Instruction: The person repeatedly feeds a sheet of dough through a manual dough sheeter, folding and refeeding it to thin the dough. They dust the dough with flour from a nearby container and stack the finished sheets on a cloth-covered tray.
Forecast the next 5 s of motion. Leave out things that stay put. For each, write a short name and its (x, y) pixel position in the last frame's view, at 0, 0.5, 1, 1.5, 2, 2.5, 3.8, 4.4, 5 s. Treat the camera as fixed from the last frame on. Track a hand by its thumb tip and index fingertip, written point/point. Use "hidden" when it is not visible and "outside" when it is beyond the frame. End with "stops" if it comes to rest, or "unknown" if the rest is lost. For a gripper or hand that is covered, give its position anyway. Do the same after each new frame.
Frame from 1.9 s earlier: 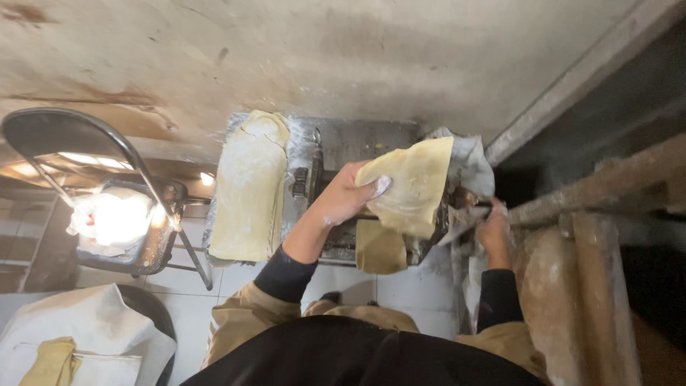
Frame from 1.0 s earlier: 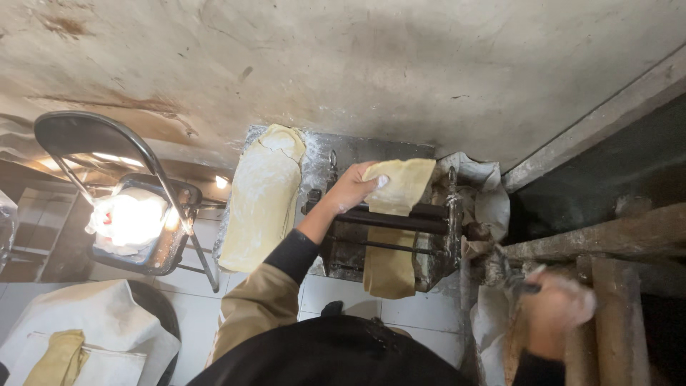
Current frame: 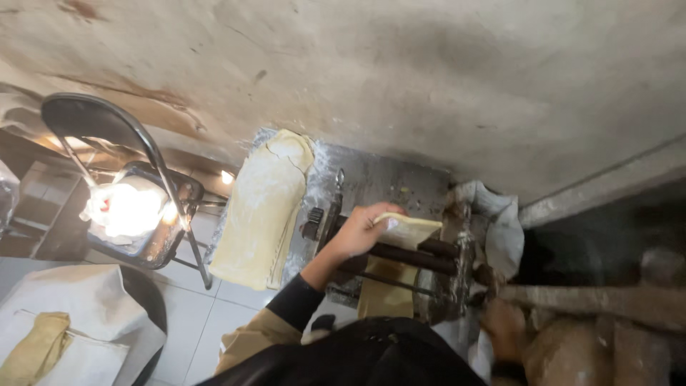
pale yellow dough sheet: (407, 233) (395, 216) (393, 222) (379, 262) (367, 296) (361, 317) (396, 323) (405, 249) (397, 224)
metal crank handle of the dough sheeter: (495, 316) (502, 277) (503, 280) (506, 247) (555, 226) (551, 317) hidden hidden hidden
left hand: (393, 217)/(404, 208) (393, 294)/(392, 284) (382, 260)/(376, 248) (364, 307)/(365, 307) (351, 350)/(356, 345) (341, 373)/(341, 372) (396, 296)/(401, 304) (410, 235)/(427, 222) (400, 177)/(393, 192)
right hand: (485, 298)/(495, 312) (496, 265)/(504, 270) (511, 283)/(521, 282) (499, 239)/(507, 245) (544, 243)/(557, 236) (546, 326)/(550, 313) (482, 301)/(457, 269) (522, 244)/(458, 223) (474, 195)/(467, 189)

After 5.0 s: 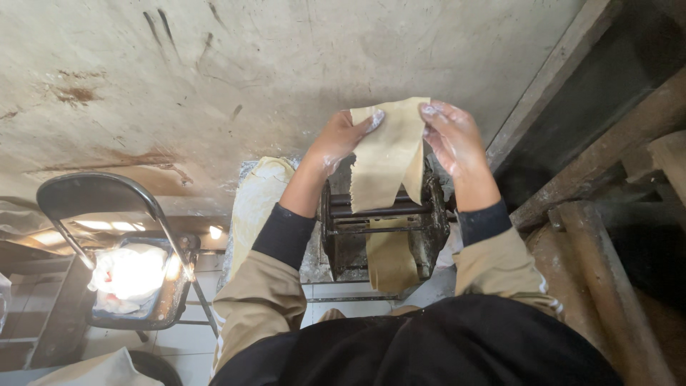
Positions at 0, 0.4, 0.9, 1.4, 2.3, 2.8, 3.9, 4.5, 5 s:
pale yellow dough sheet: (387, 150) (388, 119) (387, 139) (384, 171) (384, 166) (384, 150) (394, 161) stops
metal crank handle of the dough sheeter: hidden hidden hidden hidden hidden (482, 212) (481, 225) (484, 228) (486, 210)
left hand: (379, 118)/(378, 135) (371, 99)/(356, 94) (366, 90)/(364, 79) (378, 147)/(383, 141) (351, 188)/(401, 205) (371, 123)/(382, 115) (379, 149)/(393, 146) (383, 145)/(384, 139) (379, 154)/(380, 137)
right hand: (423, 107)/(419, 108) (408, 98)/(419, 83) (406, 96)/(405, 80) (408, 147)/(396, 133) (391, 139)/(385, 131) (397, 207)/(392, 201) (478, 233)/(480, 229) (475, 226)/(481, 228) (481, 213)/(487, 218)

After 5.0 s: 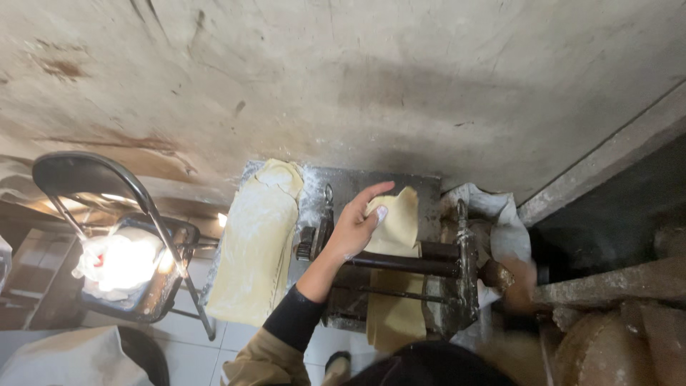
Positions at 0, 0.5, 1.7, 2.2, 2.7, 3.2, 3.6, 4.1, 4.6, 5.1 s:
pale yellow dough sheet: (394, 225) (388, 239) (387, 308) (383, 353) outside (244, 304) (261, 235) (262, 250) stops
metal crank handle of the dough sheeter: (512, 279) (515, 269) (578, 326) (494, 303) hidden hidden hidden hidden hidden hidden
left hand: (383, 213)/(387, 191) (368, 260)/(365, 256) (385, 324)/(381, 309) outside/(365, 364) outside (144, 276)/(150, 264) (138, 280)/(136, 266) (78, 345)/(78, 338) (51, 327)/(53, 321) (109, 302)/(117, 292)
right hand: (505, 277)/(512, 284) (517, 262)/(525, 263) (557, 332)/(568, 324) (494, 331)/(507, 323) outside/(239, 375) (208, 270)/(222, 241) (187, 222)/(189, 215) (96, 275)/(91, 270) (110, 272)/(114, 271) (216, 255)/(218, 248)

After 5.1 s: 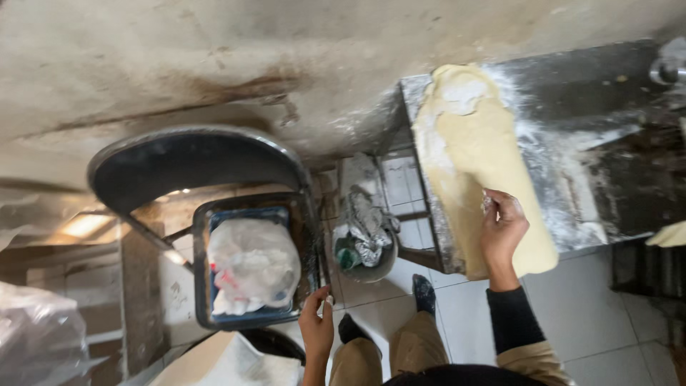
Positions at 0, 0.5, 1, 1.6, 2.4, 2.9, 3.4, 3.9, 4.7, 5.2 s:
pale yellow dough sheet: (670, 235) (670, 235) (670, 235) (670, 235) (666, 206) outside outside outside outside outside
left hand: (326, 304)/(326, 289) (384, 295)/(384, 282) (407, 291)/(406, 282) (490, 303)/(489, 289) outside outside outside outside outside outside
right hand: (485, 204)/(482, 195) (471, 134)/(487, 121) (536, 234)/(560, 217) (537, 279)/(535, 252) outside outside outside outside outside outside

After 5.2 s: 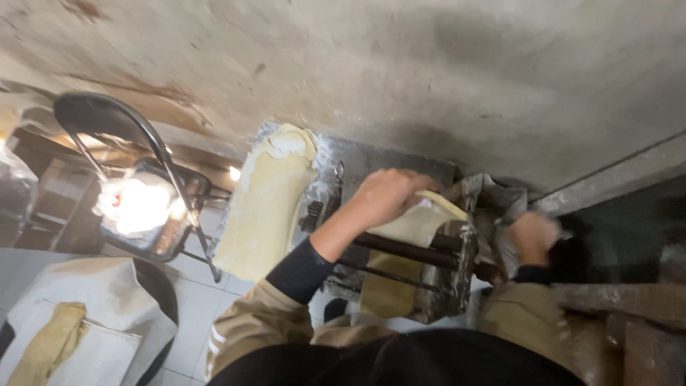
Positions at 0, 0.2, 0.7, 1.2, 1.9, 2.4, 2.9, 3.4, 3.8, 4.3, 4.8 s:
pale yellow dough sheet: (418, 220) (416, 223) (430, 226) (423, 221) (416, 225) (405, 230) (406, 230) (401, 270) (387, 277) (385, 293) (376, 313)
metal crank handle of the dough sheeter: (525, 228) (508, 334) (516, 257) (567, 219) (573, 248) (533, 358) (505, 280) (573, 242) (498, 349) (546, 219) (523, 366)
left hand: (425, 199)/(436, 185) (425, 199)/(431, 185) (424, 213)/(428, 200) (416, 216)/(424, 206) (403, 238)/(402, 222) (381, 265)/(366, 244) (389, 261)/(394, 253) (384, 298)/(384, 295) (374, 309)/(383, 297) (364, 338)/(375, 329) (354, 359)/(367, 351)
right hand: (523, 229)/(526, 233) (491, 329)/(499, 328) (505, 251)/(512, 252) (554, 214)/(558, 219) (565, 241)/(568, 245) (529, 345)/(532, 353) (487, 273)/(497, 285) (566, 232)/(572, 241) (499, 355)/(497, 352) (534, 217)/(545, 225) (519, 377)/(525, 381)

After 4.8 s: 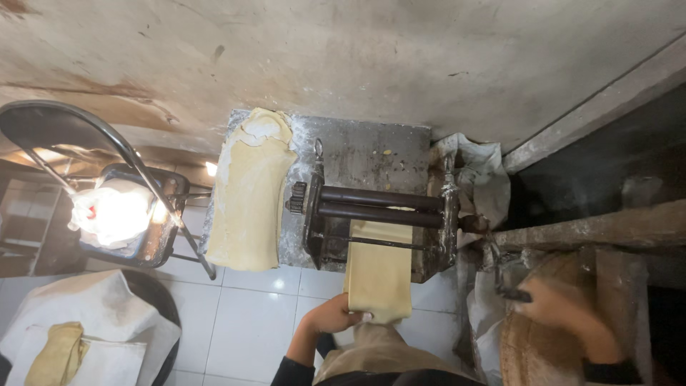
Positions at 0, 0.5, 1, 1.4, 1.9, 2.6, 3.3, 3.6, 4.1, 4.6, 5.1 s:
pale yellow dough sheet: (381, 270) (367, 292) (359, 317) (353, 341) (360, 355) (357, 372) (345, 347) (343, 356) (335, 364) (367, 296) (353, 277)
metal crank handle of the dough sheeter: (523, 296) (488, 186) (504, 233) stops
left hand: (365, 318)/(377, 309) (357, 346)/(371, 336) outside/(360, 383) outside outside outside (330, 360)/(315, 334) (317, 343)/(310, 333) outside/(303, 354) (346, 364)/(355, 336) (317, 305)/(330, 287)
right hand: (520, 307)/(527, 310) (478, 189)/(482, 175) (399, 310)/(379, 316) (381, 292)/(355, 290) (390, 284)/(372, 271) (400, 342)/(357, 323) (379, 316)/(359, 297) (399, 331)/(356, 309) (388, 315)/(366, 297) (377, 306)/(378, 267) (398, 290)/(391, 284)

